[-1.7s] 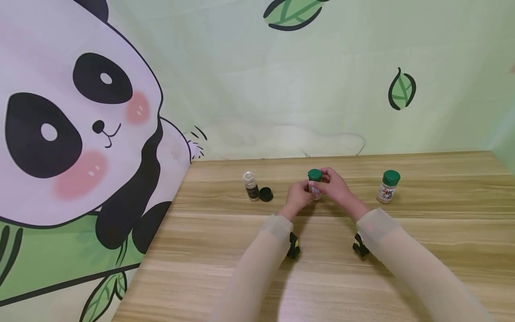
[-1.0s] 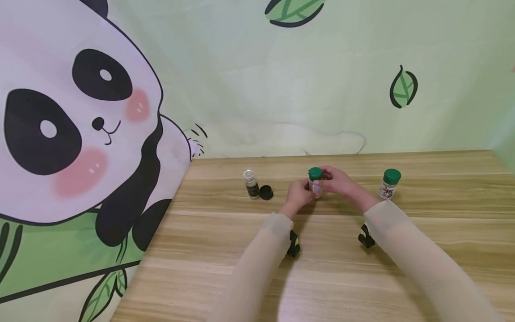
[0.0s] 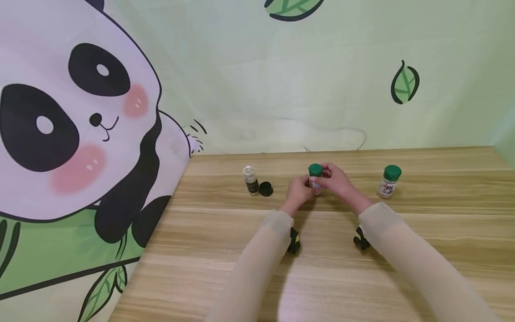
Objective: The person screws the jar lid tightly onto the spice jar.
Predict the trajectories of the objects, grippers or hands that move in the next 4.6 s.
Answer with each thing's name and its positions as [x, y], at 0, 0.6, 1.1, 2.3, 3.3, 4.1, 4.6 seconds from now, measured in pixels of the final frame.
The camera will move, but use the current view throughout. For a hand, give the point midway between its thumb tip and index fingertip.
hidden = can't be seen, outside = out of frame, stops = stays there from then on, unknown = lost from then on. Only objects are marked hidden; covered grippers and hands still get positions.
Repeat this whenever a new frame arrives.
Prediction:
left hand: [310, 183] [309, 183] [309, 183] [310, 183] [304, 180] [301, 186] [301, 197]
right hand: [307, 171] [307, 172] [308, 170] [307, 171] [330, 173] [338, 184] [333, 192]

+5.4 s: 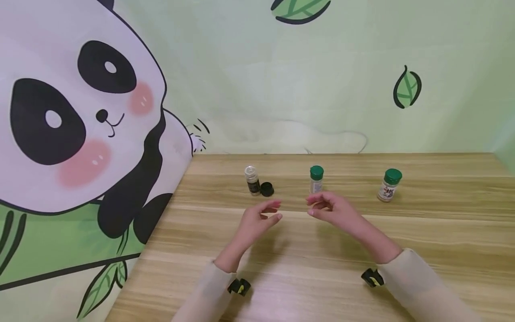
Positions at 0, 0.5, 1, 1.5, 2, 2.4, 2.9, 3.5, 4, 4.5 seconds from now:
black jar lid: [266, 189] [266, 189] [266, 189] [266, 189] [266, 189] [266, 189] [267, 188] [267, 188] [268, 187] [267, 178]
left hand: [277, 205] [253, 195] [242, 183] [245, 175] [250, 175] [251, 177] [253, 180] stops
right hand: [300, 202] [281, 199] [271, 191] [262, 182] [262, 180] [263, 182] [264, 185] [263, 187] [264, 186] [264, 178]

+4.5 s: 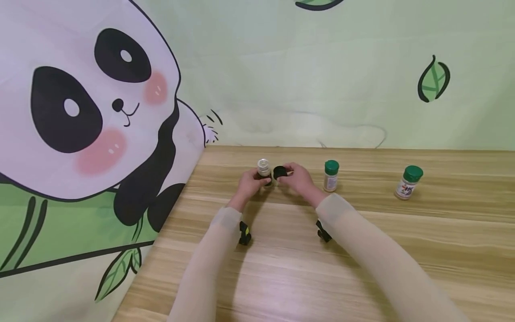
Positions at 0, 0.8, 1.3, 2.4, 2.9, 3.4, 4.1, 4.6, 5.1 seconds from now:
black jar lid: [280, 172] [276, 166] [276, 164] [271, 159] [264, 159] [263, 160] stops
right hand: [276, 171] [272, 166] [271, 164] [263, 160] [260, 161] stops

